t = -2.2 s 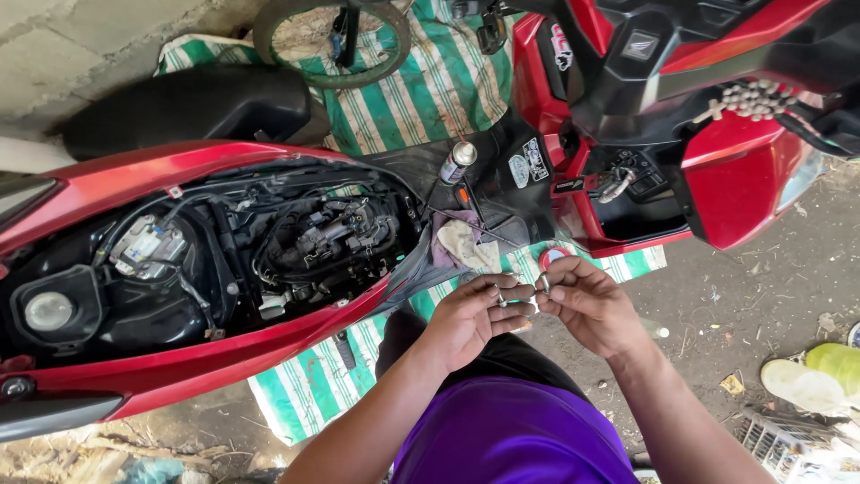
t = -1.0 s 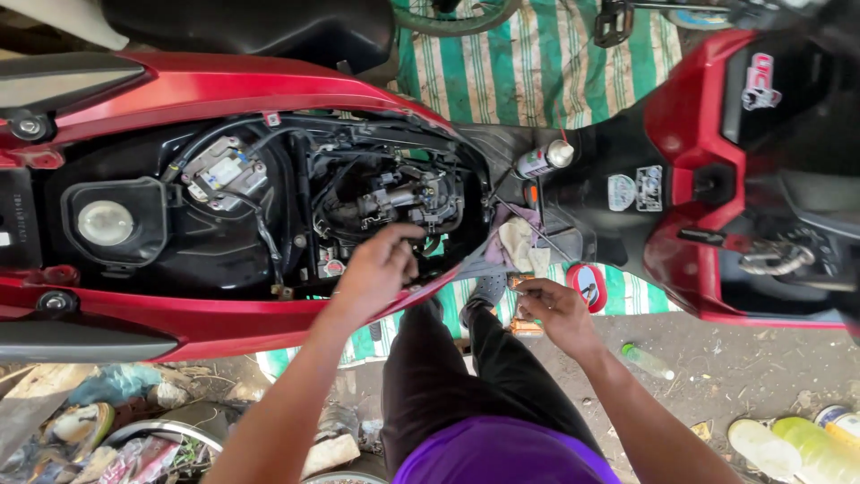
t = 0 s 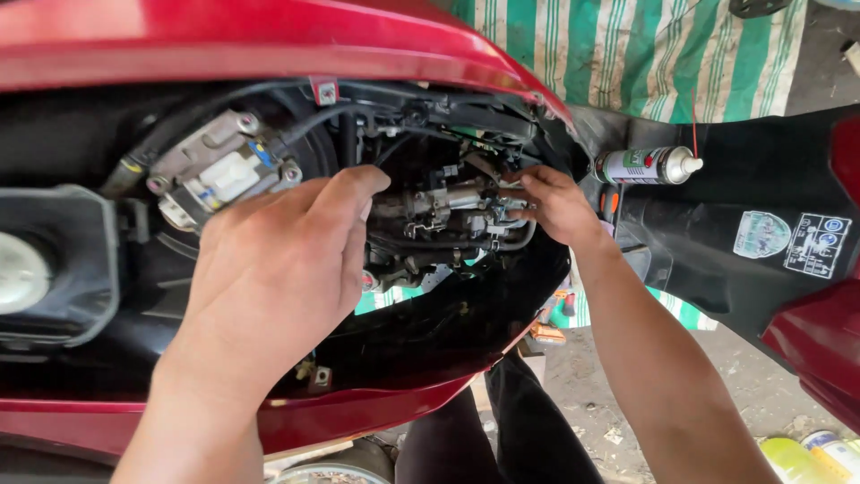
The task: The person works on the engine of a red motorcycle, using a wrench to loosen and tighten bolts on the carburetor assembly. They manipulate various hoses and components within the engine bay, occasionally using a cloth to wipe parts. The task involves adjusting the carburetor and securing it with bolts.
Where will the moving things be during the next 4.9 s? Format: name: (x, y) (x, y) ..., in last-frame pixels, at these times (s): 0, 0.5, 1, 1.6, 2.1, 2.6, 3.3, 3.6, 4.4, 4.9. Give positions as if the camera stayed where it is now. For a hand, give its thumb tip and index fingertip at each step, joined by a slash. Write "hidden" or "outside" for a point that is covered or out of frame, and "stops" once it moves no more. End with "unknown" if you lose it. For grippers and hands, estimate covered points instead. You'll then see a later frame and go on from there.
left hand: (342, 208)/(372, 183) (343, 228)/(376, 208) (355, 229)/(382, 209) (344, 244)/(375, 235) (344, 258)/(385, 229) (341, 250)/(383, 231) (400, 231)/(384, 241) (442, 273)/(469, 269) (432, 244)/(421, 196) (429, 246)/(412, 198)
right hand: (523, 177)/(514, 176) (501, 186)/(493, 180) (503, 185)/(498, 181) (491, 187)/(508, 186) (492, 182)/(505, 187) (485, 173)/(507, 192) (484, 168)/(503, 187) (476, 279)/(466, 260) (521, 204)/(516, 198) (511, 203)/(506, 193)

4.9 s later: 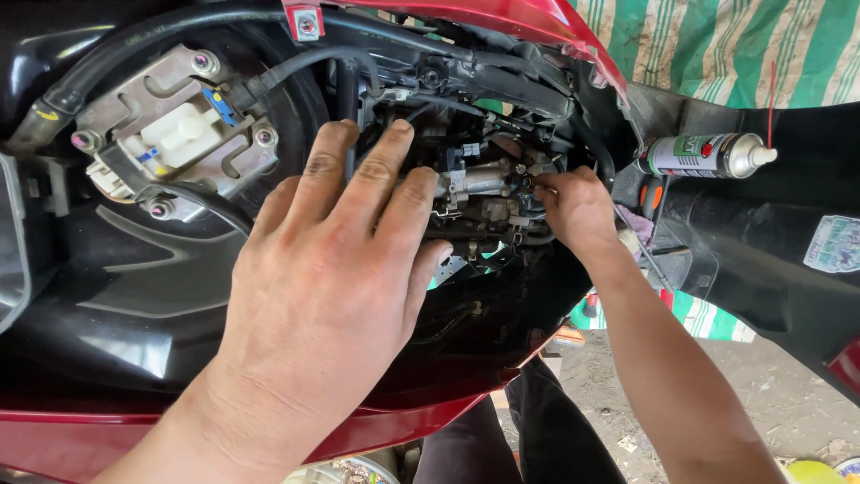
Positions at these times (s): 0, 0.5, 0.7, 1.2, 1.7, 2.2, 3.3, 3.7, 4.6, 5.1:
left hand: (440, 240)/(421, 174) (433, 244)/(418, 173) (433, 246)/(415, 175) (429, 242)/(410, 175) (421, 236)/(410, 177) (426, 242)/(411, 180) (420, 238)/(412, 181) (419, 237)/(411, 179) (460, 250)/(472, 206) (515, 180)/(495, 157)
right hand: (541, 191)/(536, 180) (545, 185)/(534, 176) (543, 187)/(540, 184) (544, 190)/(546, 190) (539, 188)/(551, 189) (545, 189)/(541, 178) (540, 184)/(546, 184) (546, 160)/(535, 148) (506, 161)/(500, 168) (619, 269)/(615, 277)

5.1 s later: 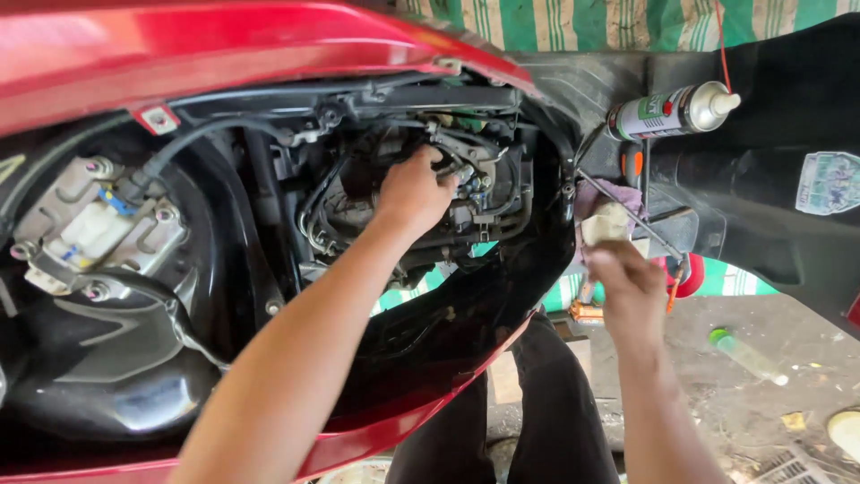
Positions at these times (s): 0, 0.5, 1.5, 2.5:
left hand: (463, 184)/(444, 164) (454, 184)/(453, 178) (454, 184)/(448, 180) (427, 265)/(412, 278)
right hand: (586, 253)/(584, 262) (548, 384)/(550, 375) (517, 394)/(515, 398) (628, 293)/(626, 329)

